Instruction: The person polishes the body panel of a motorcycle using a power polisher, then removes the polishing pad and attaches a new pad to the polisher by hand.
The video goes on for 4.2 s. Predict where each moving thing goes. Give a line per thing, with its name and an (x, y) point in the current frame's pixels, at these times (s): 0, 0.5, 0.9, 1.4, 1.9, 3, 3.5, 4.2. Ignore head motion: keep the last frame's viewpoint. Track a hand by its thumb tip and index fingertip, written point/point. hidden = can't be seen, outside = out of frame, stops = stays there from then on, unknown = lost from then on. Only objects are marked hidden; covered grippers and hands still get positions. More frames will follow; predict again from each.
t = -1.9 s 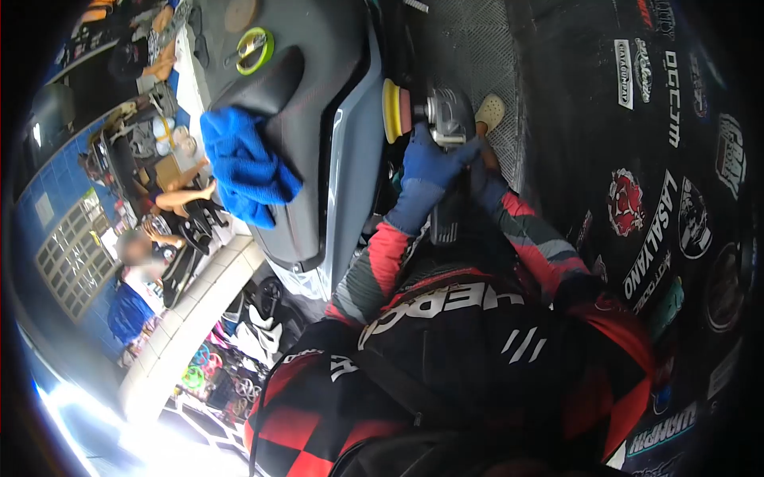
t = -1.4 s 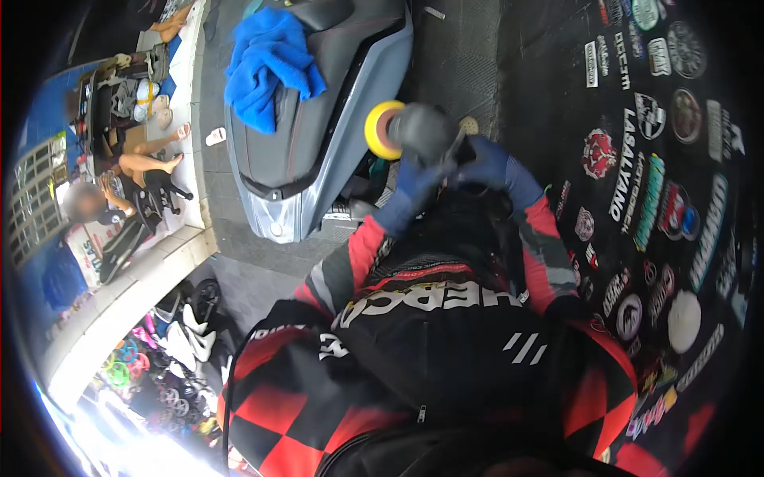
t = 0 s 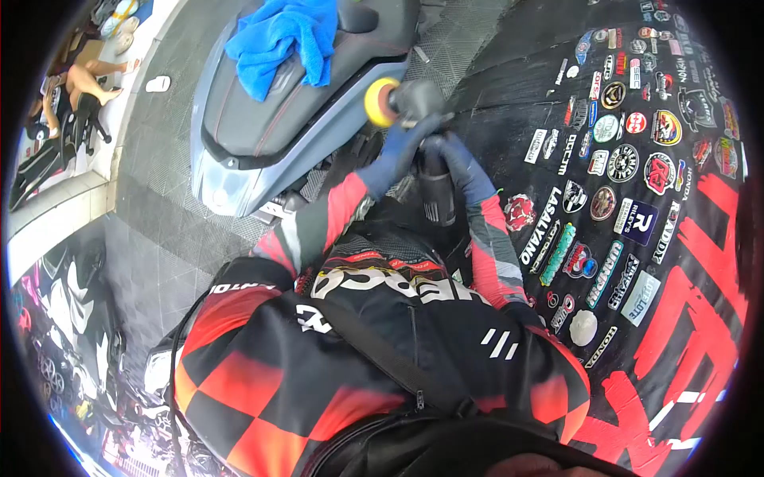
black power polisher: (425, 131) (428, 123) (420, 133) (357, 190) (324, 214) (323, 208) (221, 271) (235, 253)
yellow foam pad with grey backing: (376, 103) (387, 92) (369, 102) (304, 171) (268, 199) (268, 193) (174, 259) (195, 256)
left hand: (438, 117)/(445, 117) (436, 100)/(437, 102) (420, 106)/(431, 107) (349, 180)/(365, 163) (314, 240)/(324, 190) (308, 222)/(319, 177) (158, 244)/(194, 216) (179, 241)/(203, 195)
right hand: (426, 137)/(416, 129) (427, 124)/(422, 116) (421, 131)/(416, 123) (351, 208)/(351, 196) (331, 250)/(326, 208) (324, 235)/(323, 205) (184, 273)/(213, 249) (196, 274)/(220, 221)

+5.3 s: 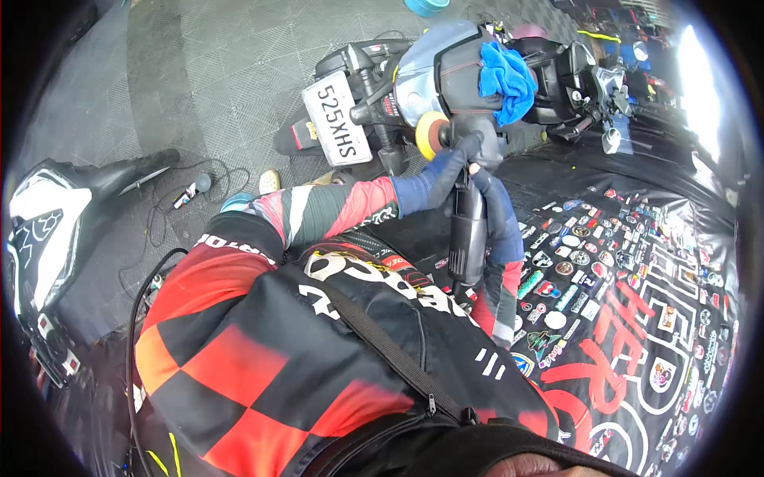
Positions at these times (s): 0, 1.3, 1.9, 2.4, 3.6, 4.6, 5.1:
black power polisher: (473, 173) (462, 176) (502, 185) (521, 181) (535, 141) (423, 165) (406, 187)
yellow foam pad with grey backing: (427, 135) (420, 130) (491, 148) (506, 136) (536, 150) (501, 97) (501, 97)
left hand: (476, 135)/(485, 152) (454, 146)/(471, 157) (521, 172)/(512, 182) (523, 200)/(529, 176) (519, 116)/(550, 168) (445, 104)/(443, 114) (426, 133)/(429, 133)
right hand: (477, 165)/(456, 175) (466, 181)/(456, 170) (508, 183)/(494, 176) (535, 193)/(511, 173) (569, 149)/(561, 124) (549, 60)/(559, 62) (550, 65)/(549, 64)

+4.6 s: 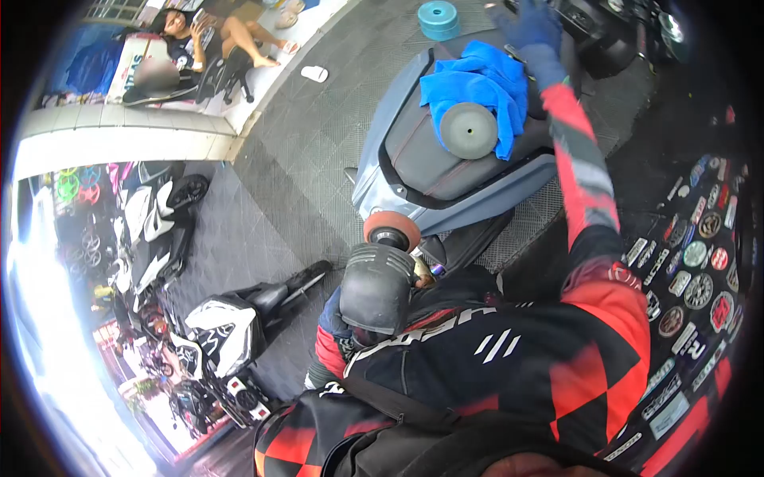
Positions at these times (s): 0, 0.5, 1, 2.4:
black power polisher: (377, 286) (379, 305) (353, 326) (216, 264)
orange-yellow foam pad with brown backing: (537, 29) (536, 22) (352, 255) (185, 278)
left hand: (369, 222)/(407, 209) (372, 255)/(405, 235) (350, 317)/(381, 295) (173, 287)/(166, 275)
right hand: (498, 16)/(512, 3) (524, 10)/(531, 6) (353, 298)/(340, 272) (212, 258)/(220, 281)

